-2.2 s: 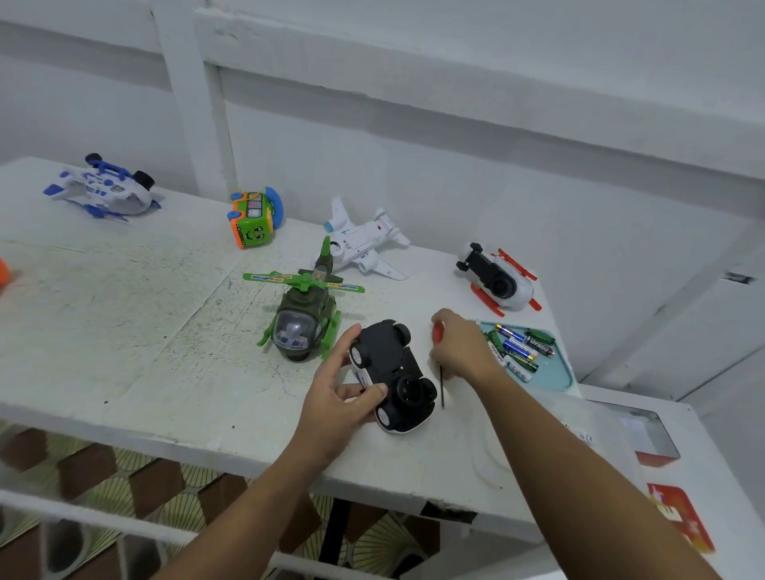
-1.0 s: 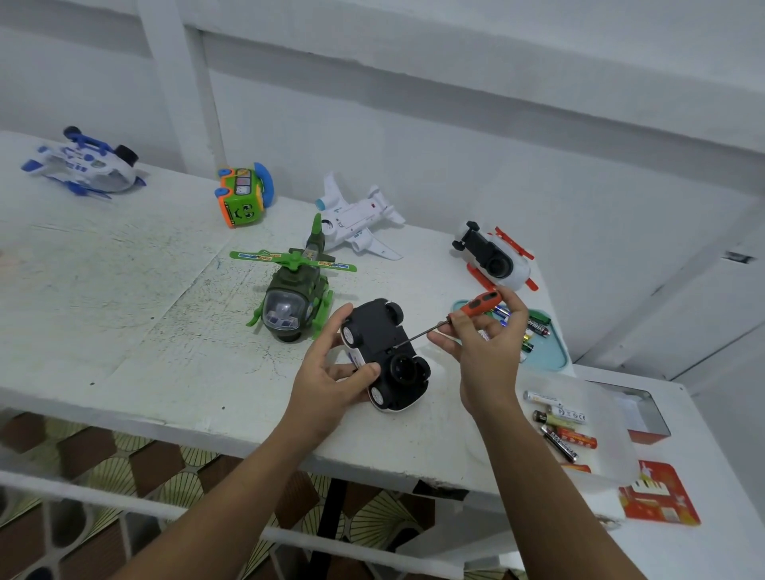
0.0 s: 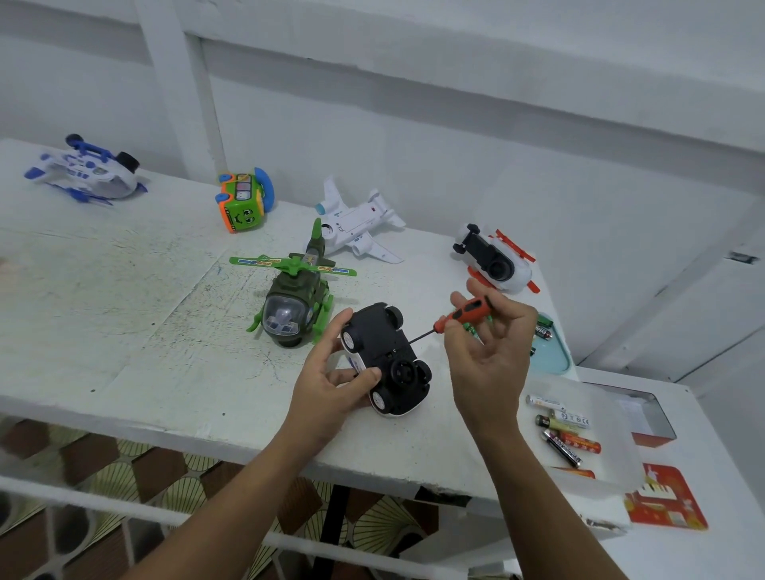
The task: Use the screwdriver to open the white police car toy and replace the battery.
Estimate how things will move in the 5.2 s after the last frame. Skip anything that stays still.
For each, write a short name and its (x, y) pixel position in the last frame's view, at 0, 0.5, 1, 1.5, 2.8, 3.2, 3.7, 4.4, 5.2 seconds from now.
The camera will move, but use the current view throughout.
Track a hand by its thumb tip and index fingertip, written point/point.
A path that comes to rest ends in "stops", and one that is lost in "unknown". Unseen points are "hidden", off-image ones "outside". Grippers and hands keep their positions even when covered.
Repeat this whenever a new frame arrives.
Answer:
white police car toy: (386, 360) (386, 360) (385, 360) (385, 359) (336, 391) (331, 385) (346, 376) (365, 368) (244, 338)
red-handled screwdriver: (446, 323) (440, 329) (439, 328) (441, 331) (406, 373) stops
left hand: (378, 371)/(356, 309) (377, 370)/(355, 308) (377, 370)/(355, 310) (377, 371)/(356, 311) (323, 395)/(310, 324) (320, 390)/(315, 328) (327, 377)/(327, 322) (342, 366)/(367, 338) (246, 356)/(239, 308)
right hand: (448, 322)/(483, 293) (454, 323)/(463, 287) (446, 327)/(463, 284) (438, 330)/(456, 299) (402, 379)/(398, 340) (394, 373)/(404, 330) (379, 370)/(370, 368) (384, 389)/(378, 360) (286, 341)/(297, 308)

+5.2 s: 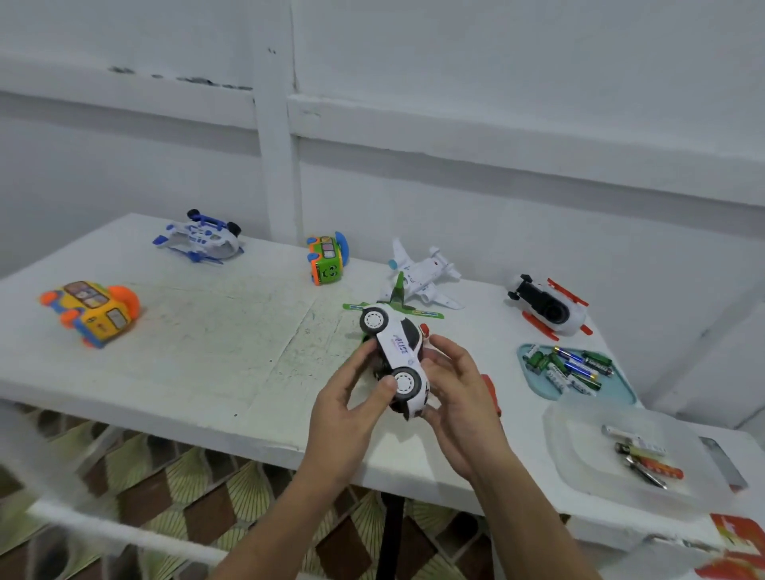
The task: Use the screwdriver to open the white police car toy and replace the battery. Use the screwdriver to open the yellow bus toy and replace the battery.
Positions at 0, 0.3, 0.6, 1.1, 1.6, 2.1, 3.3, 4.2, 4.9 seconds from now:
white police car toy: (397, 361) (320, 335) (273, 320) (251, 319) (233, 315) stops
yellow bus toy with blue base: (93, 312) (93, 312) (93, 312) (93, 312) (93, 312) (93, 312) (105, 314) (210, 295) (401, 393)
yellow battery cover: hidden hidden hidden hidden hidden hidden hidden (179, 282) (395, 367)
left hand: (395, 376)/(384, 340) (289, 349)/(285, 331) (233, 323)/(241, 306) (225, 322)/(233, 302) (206, 310)/(218, 296) (204, 311)/(214, 296) (51, 325)/(70, 301) (156, 286)/(146, 259) (385, 394)/(385, 327)
right hand: (416, 367)/(421, 341) (310, 346)/(325, 320) (257, 334)/(276, 304) (234, 325)/(251, 293) (218, 320)/(231, 288) (215, 321)/(242, 288) (60, 339)/(100, 291) (205, 277)/(193, 256) (414, 343)/(419, 357)

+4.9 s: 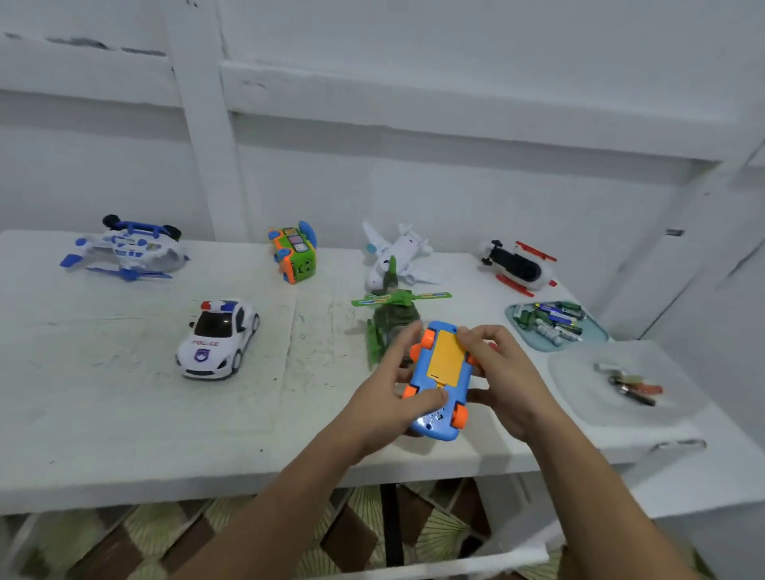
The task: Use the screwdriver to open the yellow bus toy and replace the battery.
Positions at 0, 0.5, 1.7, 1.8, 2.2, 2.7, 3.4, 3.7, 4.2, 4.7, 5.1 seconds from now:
red-handled screwdriver: hidden hidden (538, 320) (557, 310) (545, 334) (552, 331) (556, 343) stops
yellow bus toy with blue base: (438, 380) (493, 375) stops
yellow battery cover: (446, 358) (496, 356) (495, 351) (495, 352) (497, 352) (494, 352) stops
left hand: (447, 388)/(430, 319) (510, 386)/(475, 323) (504, 384)/(477, 329) (504, 383)/(475, 329) (505, 381)/(478, 328) (498, 380)/(473, 327) stops
right hand: (458, 329)/(462, 342) (508, 347)/(497, 334) (538, 318)/(547, 278) (558, 306)/(588, 271) (550, 328)/(571, 304) (549, 327)/(582, 295) (559, 327)/(569, 300) (560, 324)/(563, 300) (574, 316)/(559, 287) (576, 318)/(551, 290) (576, 318)/(550, 292)

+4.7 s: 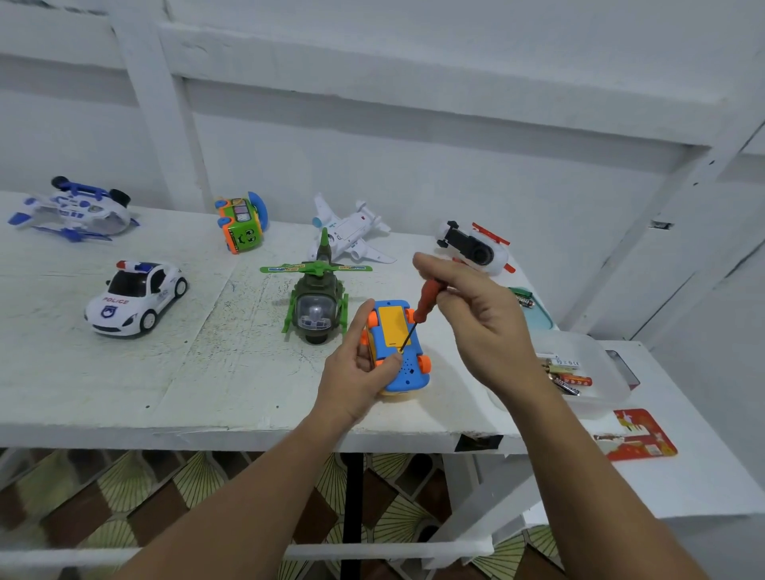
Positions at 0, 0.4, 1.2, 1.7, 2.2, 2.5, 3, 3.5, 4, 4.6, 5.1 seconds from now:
red-handled screwdriver: (421, 313) (422, 314) (422, 315) (424, 317) (429, 311) (430, 310) (471, 306) (483, 275) (479, 270) (503, 267) (512, 263)
yellow bus toy with blue base: (397, 347) (397, 348) (397, 348) (397, 347) (398, 347) (395, 348) (400, 341) (416, 309) (420, 302) (438, 296) (447, 294)
yellow battery cover: (394, 326) (394, 326) (397, 326) (399, 328) (403, 327) (401, 328) (397, 313) (403, 270) (404, 260) (430, 258) (448, 254)
left hand: (398, 356)/(373, 300) (397, 356)/(372, 301) (396, 354)/(374, 299) (399, 356)/(374, 299) (396, 339)/(374, 297) (395, 344)/(372, 298) (396, 334)/(374, 294) (410, 300)/(389, 273) (417, 287)/(394, 270) (434, 284)/(405, 269) (440, 279)/(414, 266)
right hand: (443, 287)/(413, 254) (440, 286)/(413, 257) (443, 294)/(415, 260) (429, 298)/(417, 267) (420, 314)/(431, 256) (418, 318)/(433, 256) (448, 311)/(503, 263) (462, 281)/(513, 234) (460, 274)/(509, 236) (485, 271)/(527, 238) (492, 267)/(535, 235)

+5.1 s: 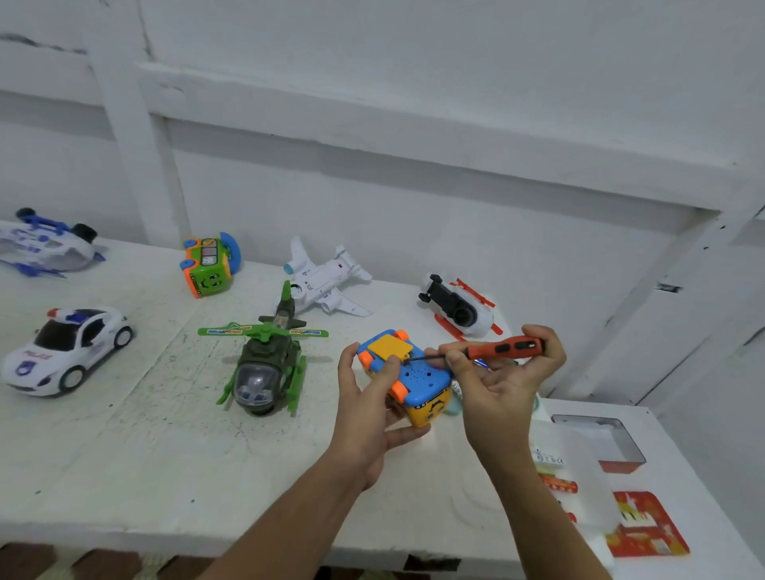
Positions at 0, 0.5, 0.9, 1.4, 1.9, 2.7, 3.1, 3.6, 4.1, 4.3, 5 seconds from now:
red-handled screwdriver: (476, 352) (437, 372) (440, 364) (416, 415) (455, 337) (562, 311) (570, 317) (588, 333) (639, 397) (627, 393) (568, 392)
yellow bus toy with blue base: (405, 375) (384, 389) (359, 399) (356, 407) (392, 400) (487, 379) (497, 381) (507, 396) (512, 406) (515, 402) (502, 391)
yellow battery cover: (390, 348) (382, 367) (396, 348) (387, 396) hidden hidden hidden (421, 408) stops
purple battery: hidden hidden (358, 375) (355, 384) (395, 376) (486, 354) (497, 357) (508, 370) (560, 444) (583, 477) (583, 477)
silver and black battery: hidden hidden (348, 375) (346, 381) (379, 370) (445, 345) (457, 347) (468, 358) (481, 369) (474, 363) (461, 355)
left hand: (397, 359)/(372, 338) (388, 381)/(356, 338) (359, 395)/(330, 352) (351, 401)/(328, 357) (392, 391)/(371, 344) (491, 385)/(471, 317) (499, 385)/(478, 313) (506, 403)/(494, 332) (518, 418)/(519, 343) (513, 410)/(511, 338) (500, 400)/(490, 334)
right hand: (454, 353)/(504, 322) (400, 356)/(416, 323) (407, 351)/(421, 324) (404, 395)/(413, 395) (443, 335)/(460, 308) (548, 305)/(601, 269) (551, 328)/(609, 283) (570, 345)/(622, 296) (630, 407)/(676, 355) (607, 404)/(673, 357) (548, 395)/(607, 367)

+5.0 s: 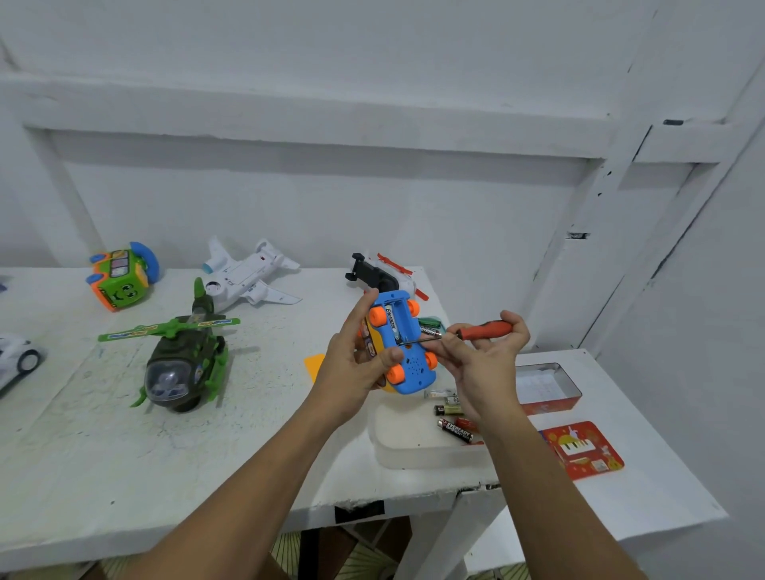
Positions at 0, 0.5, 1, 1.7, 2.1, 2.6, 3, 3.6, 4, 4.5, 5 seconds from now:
red-handled screwdriver: (461, 334) (502, 350) (474, 339) (343, 338) (339, 363) (341, 369) (341, 369) (341, 369) (341, 369) (341, 369) hidden
yellow bus toy with blue base: (398, 342) (412, 359) (381, 336) (288, 376) (286, 371) (286, 371) (288, 371) (284, 370) stops
silver and black battery: (394, 325) (445, 406) (416, 413) (416, 413) (416, 413) (416, 413) (416, 413) (416, 413) (416, 413) hidden hidden
green battery: hidden hidden hidden hidden hidden hidden (372, 337) (368, 341) (338, 341) (290, 342) (275, 356)
left hand: (398, 351)/(381, 292) (420, 366)/(409, 302) (376, 340)/(354, 290) (278, 379)/(256, 333) (278, 373)/(254, 330) (273, 375)/(248, 333) (273, 373)/(248, 333) (270, 374)/(250, 333) (274, 375)/(251, 334) stops
right hand: (444, 339)/(488, 304) (482, 352)/(527, 320) (462, 334)/(504, 297) (331, 345)/(339, 299) (327, 370)/(329, 328) (334, 365)/(336, 324) (361, 355)/(367, 330) (367, 355)/(364, 339) (304, 321)/(305, 319) (303, 341)/(292, 334) (283, 358)/(276, 346)

